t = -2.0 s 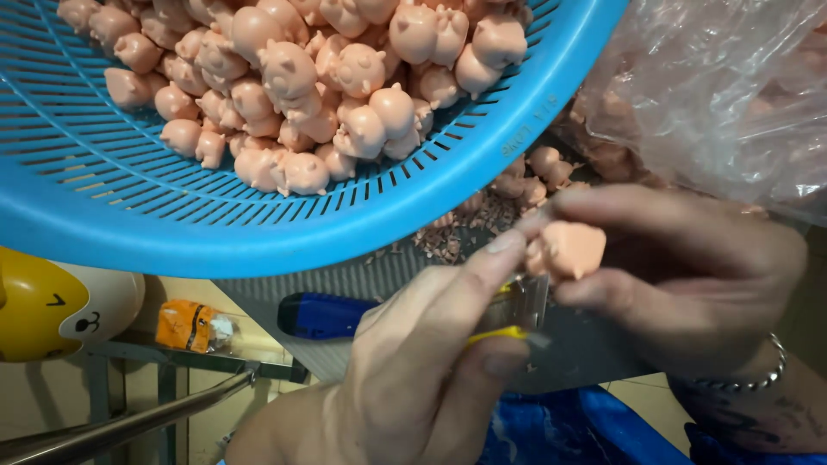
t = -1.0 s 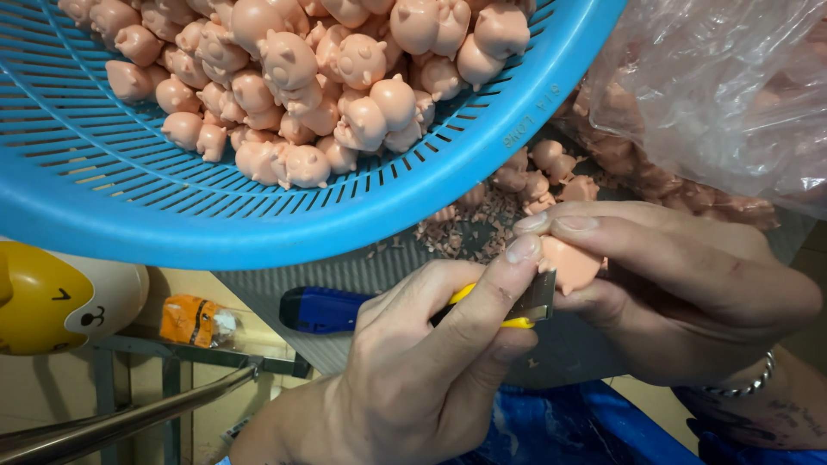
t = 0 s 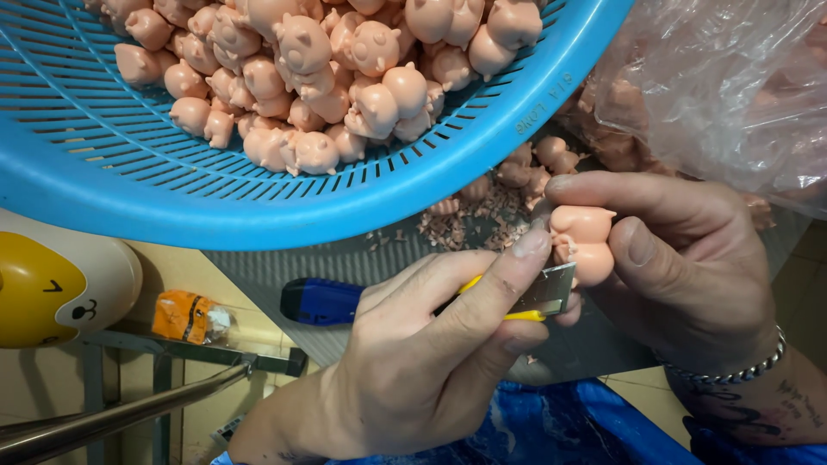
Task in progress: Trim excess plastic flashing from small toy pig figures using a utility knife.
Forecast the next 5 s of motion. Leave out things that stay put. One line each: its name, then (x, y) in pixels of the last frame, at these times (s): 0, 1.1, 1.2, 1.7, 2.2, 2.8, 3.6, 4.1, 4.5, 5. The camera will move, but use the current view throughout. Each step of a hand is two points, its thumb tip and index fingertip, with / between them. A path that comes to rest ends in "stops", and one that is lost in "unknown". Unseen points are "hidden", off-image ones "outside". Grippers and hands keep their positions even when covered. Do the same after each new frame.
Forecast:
yellow utility knife: (514, 297) (526, 310) (524, 307) (525, 316) (522, 310) (396, 330) (480, 358) (517, 278) stops
pink toy pig: (581, 243) (583, 266) (581, 271) (582, 272) (581, 271) hidden hidden hidden hidden hidden
pink toy pig: hidden hidden hidden hidden hidden hidden (526, 230) (583, 234) (581, 240) (580, 244)
left hand: (541, 327)/(547, 247) (538, 344)/(549, 258) (535, 341)/(549, 261) (533, 347)/(547, 259) (533, 340)/(546, 260) (389, 338)/(398, 271) (481, 401)/(507, 307) (538, 312)/(534, 211) (534, 306)/(538, 227) (538, 304)/(546, 234)
right hand: (625, 239)/(574, 190) (612, 267)/(566, 224) (606, 270)/(568, 226) (612, 252)/(555, 229) (608, 261)/(551, 233) (713, 99)/(683, 55) (565, 246)/(503, 215) (591, 278)/(577, 195) (568, 283)/(565, 206) (575, 273)/(574, 205)

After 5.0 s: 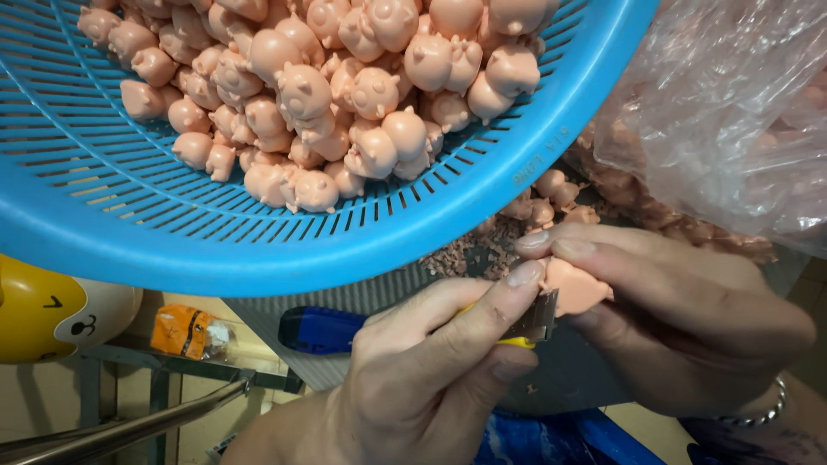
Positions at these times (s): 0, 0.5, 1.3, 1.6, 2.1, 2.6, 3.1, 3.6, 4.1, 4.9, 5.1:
yellow utility knife: (512, 324) (496, 312) (511, 313) (511, 311) (516, 314) (522, 314) (521, 317) (518, 320) (491, 344) (451, 415) (444, 405)
pink toy pig: (572, 285) (562, 254) (566, 253) (568, 256) (561, 262) (565, 269) (567, 274) (568, 281) (595, 245) hidden hidden
left hand: (527, 355)/(535, 284) (511, 344)/(505, 250) (532, 343)/(522, 252) (529, 343)/(517, 255) (530, 341)/(524, 255) (527, 344)/(534, 255) (529, 346)/(536, 269) (522, 349)/(532, 273) (519, 381)/(511, 271) (424, 421)/(497, 370) (421, 413)/(490, 364)
right hand: (568, 313)/(566, 247) (567, 296)/(582, 206) (579, 305)/(565, 205) (577, 307)/(561, 199) (571, 312)/(552, 215) (579, 308)/(551, 227) (565, 310)/(555, 242) (575, 329)/(554, 245) (628, 285)/(590, 192) (483, 220)/(490, 189) (485, 213)/(478, 167)

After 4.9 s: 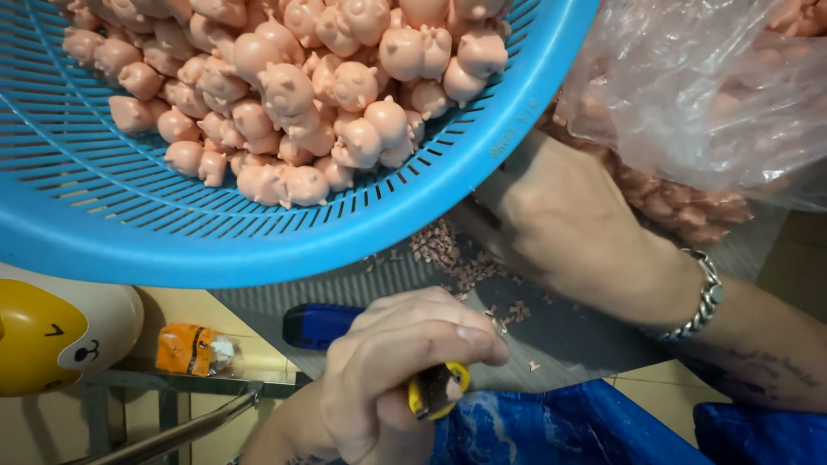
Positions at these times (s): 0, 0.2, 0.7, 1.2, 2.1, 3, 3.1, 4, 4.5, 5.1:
yellow utility knife: (435, 390) (429, 382) (434, 331) (500, 296) (499, 300) (490, 297) (491, 297) (492, 296) (503, 305) (505, 308)
pink toy pig: hidden hidden (535, 220) (563, 251) (560, 224) (560, 257) (561, 259) (557, 265) stops
left hand: (406, 392)/(482, 349) (403, 385)/(475, 344) (427, 356)/(456, 277) (514, 323)/(508, 253) (515, 329)/(508, 248) (523, 325)/(524, 267) (523, 325)/(529, 269) (507, 323)/(523, 275) (515, 334)/(511, 262) (515, 340)/(516, 267)
right hand: (467, 212)/(471, 181) (467, 204)/(457, 160) (556, 210)/(507, 199) (573, 297)/(572, 223) (583, 255)/(558, 176) (570, 295)/(544, 221) (575, 297)/(550, 219) (553, 307)/(538, 238) (576, 303)/(535, 233) (591, 302)/(544, 234)

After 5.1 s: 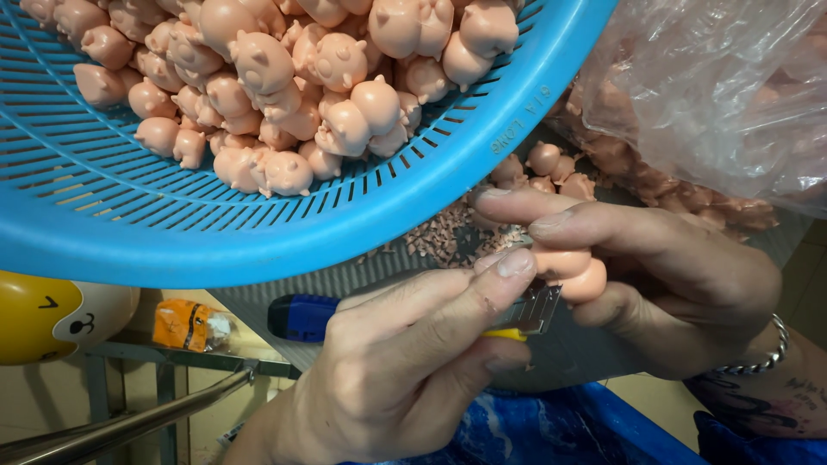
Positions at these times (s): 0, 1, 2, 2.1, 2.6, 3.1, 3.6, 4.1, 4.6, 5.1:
yellow utility knife: (507, 315) (295, 438) (486, 301) (491, 301) (496, 307) (495, 305) (490, 306) (470, 284) (500, 311) (485, 296)
pink toy pig: hidden hidden (549, 259) (554, 261) (559, 263) (560, 266) (558, 268) (580, 282) (575, 240) (560, 236)
left hand: (516, 349)/(521, 271) (362, 414)/(255, 413) (508, 332)/(493, 247) (510, 331)/(501, 254) (514, 337)/(504, 261) (514, 334)/(506, 259) (520, 337)/(515, 274) (482, 299)/(471, 237) (520, 340)/(520, 268) (515, 325)/(525, 270)
right hand: (602, 309)/(553, 231) (494, 291)/(476, 253) (556, 300)/(575, 202) (554, 309)/(559, 218) (551, 303)/(558, 226) (555, 308)/(566, 229) (554, 299)/(565, 237) (601, 317)/(601, 258) (610, 260)/(574, 194) (577, 297)/(556, 181)

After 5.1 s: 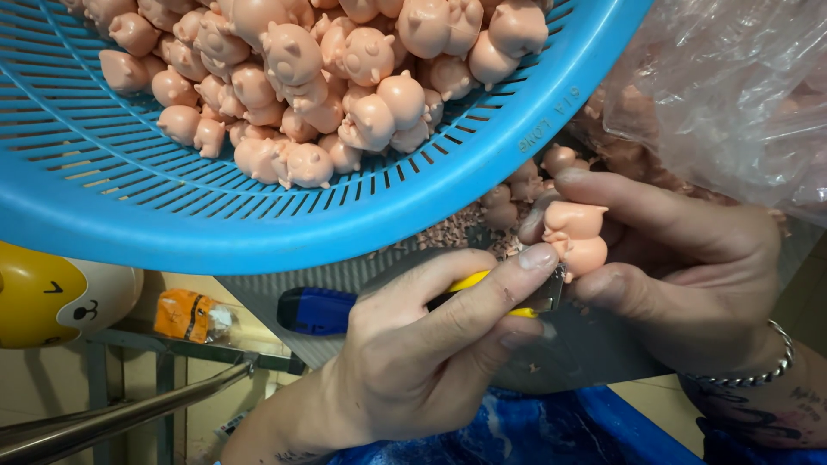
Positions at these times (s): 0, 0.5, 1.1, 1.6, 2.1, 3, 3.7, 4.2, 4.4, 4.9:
yellow utility knife: (501, 293) (502, 294) (504, 293) (504, 289) (505, 289) (525, 303) (526, 299) (522, 299) (522, 297) (519, 341)
pink toy pig: (574, 238) (571, 240) (569, 242) (565, 237) (566, 237) (569, 255) (573, 254) (577, 256) (574, 251) (578, 260)
left hand: (530, 324)/(543, 269) (532, 324)/(544, 267) (533, 323)/(546, 273) (532, 315)/(541, 263) (529, 316)/(539, 262) (538, 331)/(538, 253) (541, 324)/(539, 259) (533, 329)/(545, 261) (529, 327)/(538, 256) (544, 371)/(566, 278)
right hand: (589, 297)/(571, 183) (584, 288)/(580, 186) (576, 291)/(578, 190) (568, 279)/(574, 191) (567, 280)/(573, 190) (586, 293)/(563, 220) (589, 293)/(561, 220) (593, 297)/(561, 228) (597, 287)/(563, 218) (603, 309)/(562, 215)

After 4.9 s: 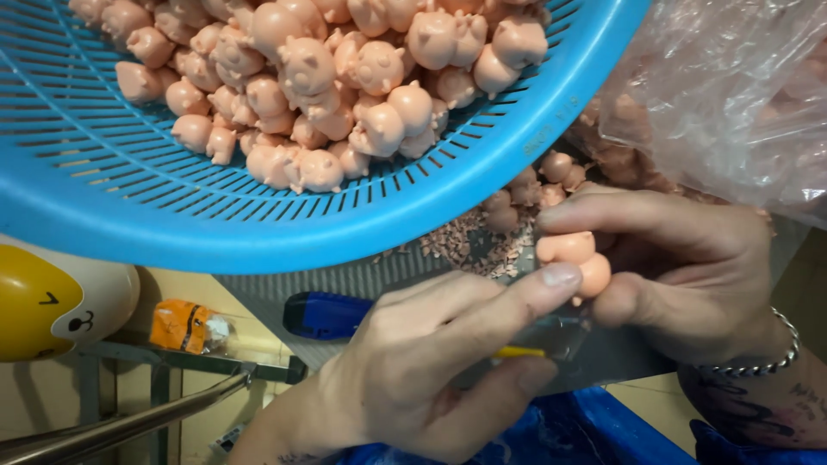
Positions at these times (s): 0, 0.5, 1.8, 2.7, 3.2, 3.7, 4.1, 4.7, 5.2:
yellow utility knife: (519, 338) (492, 348) (530, 306) (520, 293) (520, 298) (523, 302) (519, 302) (522, 300) (465, 341)
pink toy pig: (574, 264) (606, 210) hidden hidden hidden hidden hidden hidden hidden
pink toy pig: hidden hidden (588, 272) (581, 238) (588, 262) (586, 266) (581, 268) (591, 265) (573, 134)
left hand: (543, 368)/(563, 277) (515, 380)/(513, 304) (543, 334)/(549, 262) (541, 323)/(535, 238) (546, 331)/(562, 275) (543, 333)/(568, 283) (528, 335)/(559, 283) (532, 331)/(554, 276) (535, 381)/(521, 287)
right hand: (598, 310)/(558, 220) (643, 266)/(606, 160) (579, 307)/(585, 237) (610, 267)/(586, 196) (612, 297)/(576, 217) (613, 298)/(566, 219) (599, 299)/(566, 219) (615, 295)/(565, 220) (615, 225)/(660, 27)

